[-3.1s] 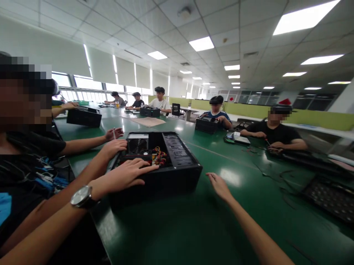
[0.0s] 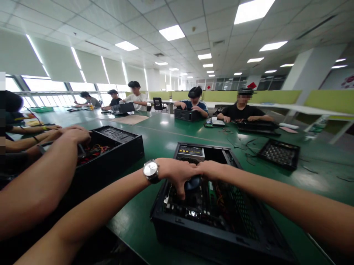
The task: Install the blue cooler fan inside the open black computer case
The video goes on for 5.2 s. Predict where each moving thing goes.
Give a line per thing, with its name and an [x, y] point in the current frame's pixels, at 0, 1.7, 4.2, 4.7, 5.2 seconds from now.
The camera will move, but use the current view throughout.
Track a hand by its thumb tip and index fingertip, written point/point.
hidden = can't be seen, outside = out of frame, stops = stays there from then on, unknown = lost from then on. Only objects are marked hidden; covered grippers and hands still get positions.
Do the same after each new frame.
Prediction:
blue cooler fan: [191, 182] [168, 161] [194, 203] [176, 198] [185, 205]
open black computer case: [213, 202] [182, 169] [199, 239] stops
left hand: [183, 200]/[202, 177] [173, 190]/[174, 175] [186, 228]/[209, 200] [164, 222]/[199, 193] [175, 229]/[206, 200]

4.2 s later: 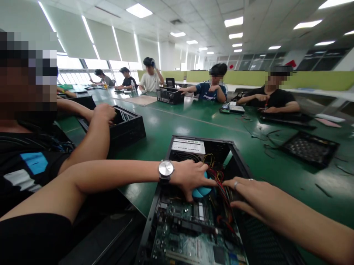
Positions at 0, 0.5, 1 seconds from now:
blue cooler fan: [202, 185] [187, 177] [195, 185]
left hand: [192, 204]/[218, 184] [173, 196]/[211, 176] [182, 204]/[217, 184]

